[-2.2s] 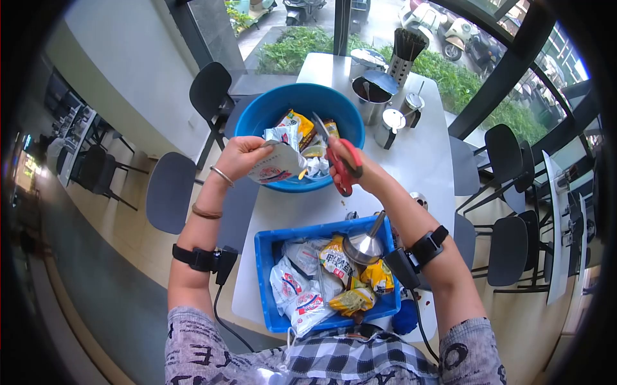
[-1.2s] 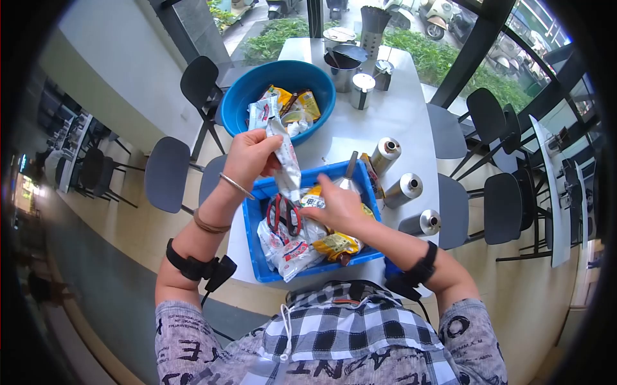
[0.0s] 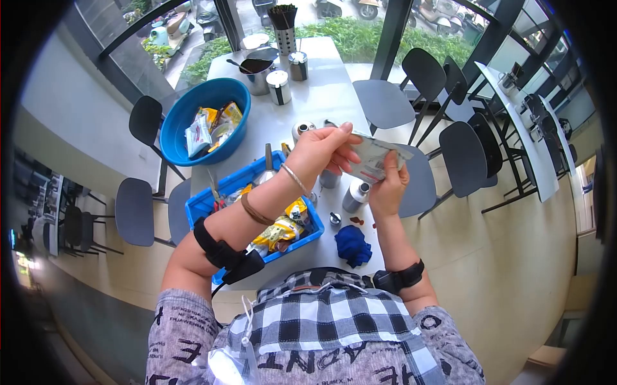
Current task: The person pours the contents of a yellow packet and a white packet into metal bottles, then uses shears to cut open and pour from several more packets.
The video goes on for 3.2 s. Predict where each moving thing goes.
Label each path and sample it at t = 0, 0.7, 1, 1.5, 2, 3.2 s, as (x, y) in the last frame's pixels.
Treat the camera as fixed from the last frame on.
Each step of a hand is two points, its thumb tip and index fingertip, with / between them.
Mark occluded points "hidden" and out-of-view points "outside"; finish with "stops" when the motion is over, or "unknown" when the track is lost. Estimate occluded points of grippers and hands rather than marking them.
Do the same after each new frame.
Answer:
white sauce packet: (378, 158) (412, 174) (414, 175) (411, 195) (408, 201) (408, 195)
metal bottle: (330, 177) (332, 163) (332, 161) (342, 192) (345, 201) (342, 201)
left hand: (347, 130)/(353, 144) (343, 175)/(321, 151) (340, 174)/(321, 147) (346, 213)/(339, 170) (350, 219)/(342, 180) (345, 221)/(338, 183)
right hand: (393, 154)/(384, 148) (445, 178)/(437, 168) (449, 176)/(439, 168) (447, 183)/(432, 179) (437, 187)/(423, 187) (437, 181)/(427, 181)

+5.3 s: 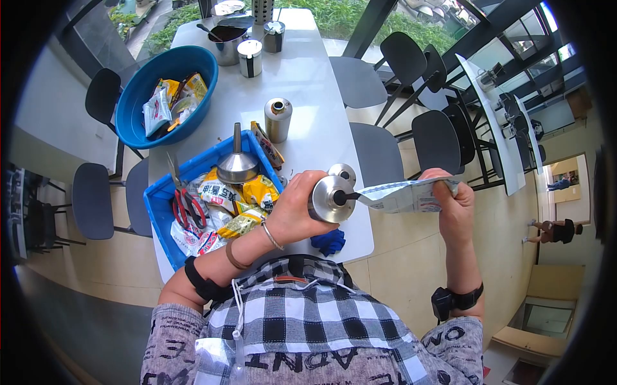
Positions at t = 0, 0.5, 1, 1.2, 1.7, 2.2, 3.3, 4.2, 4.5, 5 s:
white sauce packet: (405, 195) (401, 195) (398, 195) (397, 195) (398, 193) (422, 210) (411, 213) (279, 201) (216, 208) (166, 230)
metal bottle: (331, 198) (330, 198) (328, 197) (328, 197) (315, 161) (309, 136) (309, 143) stops
flat yellow sauce packet: (267, 145) (267, 145) (267, 145) (267, 145) (267, 145) (267, 145) (274, 158) (231, 262) (221, 250) (182, 261)
right hand: (435, 183)/(426, 184) (432, 181)/(420, 184) (427, 182)/(416, 185) (428, 180)/(416, 182) (438, 192)/(425, 184) (448, 213)/(441, 206) (444, 218)/(437, 212) (308, 185)/(298, 183) (225, 204)/(216, 197) (194, 258)/(181, 227)

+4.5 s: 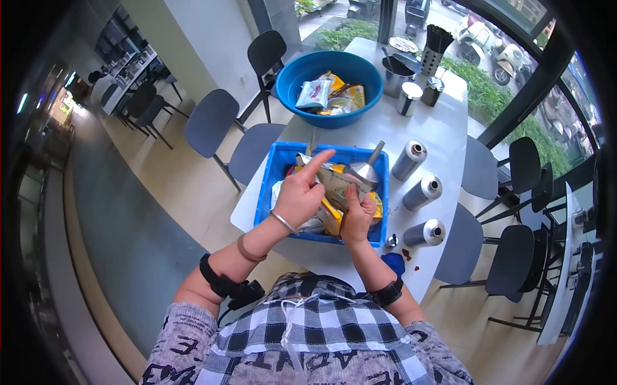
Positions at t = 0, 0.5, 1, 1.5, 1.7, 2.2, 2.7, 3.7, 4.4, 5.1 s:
red-handled shears: (308, 154) (308, 154) (308, 154) (308, 154) (308, 154) (308, 154) (308, 154) (308, 154) (308, 154) (305, 170)
white sauce packet: (340, 186) (291, 174) (215, 202) (199, 246) (202, 249) (203, 254) (202, 264) (250, 204) (243, 220) (169, 270)
flat yellow sauce packet: (328, 214) (287, 202) (221, 233) (210, 269) (215, 275) (216, 277) (217, 288) (240, 211) (230, 250) (183, 287)
yellow sauce packet: (345, 223) (345, 223) (345, 223) (345, 223) (345, 223) (338, 220) (340, 207) (277, 220) (330, 206) (323, 201)
left hand: (316, 186)/(325, 149) (285, 174)/(289, 175) (203, 209)/(209, 207) (184, 252)/(187, 249) (187, 256)/(190, 253) (188, 260)/(192, 257) (188, 273)/(190, 270) (254, 221)/(260, 221) (239, 221)/(235, 229) (160, 271)/(161, 279)
right hand: (350, 187)/(346, 178) (295, 208)/(304, 180) (331, 229)/(325, 224) (327, 362)/outside (305, 265)/(297, 266) (338, 228)/(342, 212) (346, 205)/(351, 209) (259, 209)/(264, 222) (350, 187)/(354, 192) (295, 179)/(311, 163)

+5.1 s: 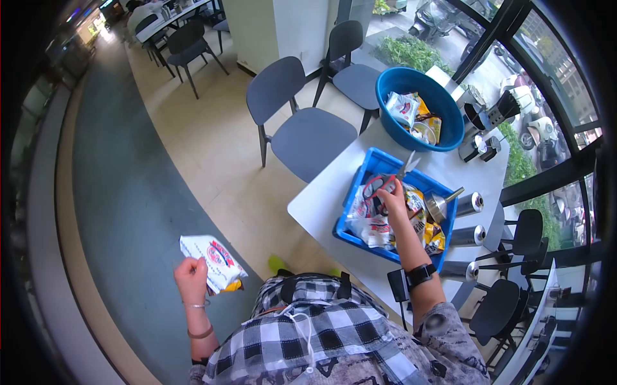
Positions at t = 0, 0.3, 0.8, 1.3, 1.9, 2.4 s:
red-handled shears: (389, 185) (395, 189) (304, 167) (407, 172) (438, 186) (448, 213)
white sauce packet: (214, 261) (183, 251) (259, 180) (375, 183) (402, 182) (360, 162)
flat yellow sauce packet: (231, 285) (195, 276) (267, 154) (348, 162) (421, 173) (375, 144)
left hand: (201, 259)/(201, 270) (180, 250)/(177, 259) (246, 193)/(234, 190) (361, 181)/(362, 175) (392, 173)/(391, 170) (343, 152)/(345, 147)
right hand: (378, 191)/(393, 179) (383, 189)/(400, 186) (284, 186)/(299, 145) (382, 180)/(404, 157) (417, 187)/(437, 172) (432, 225)/(450, 214)

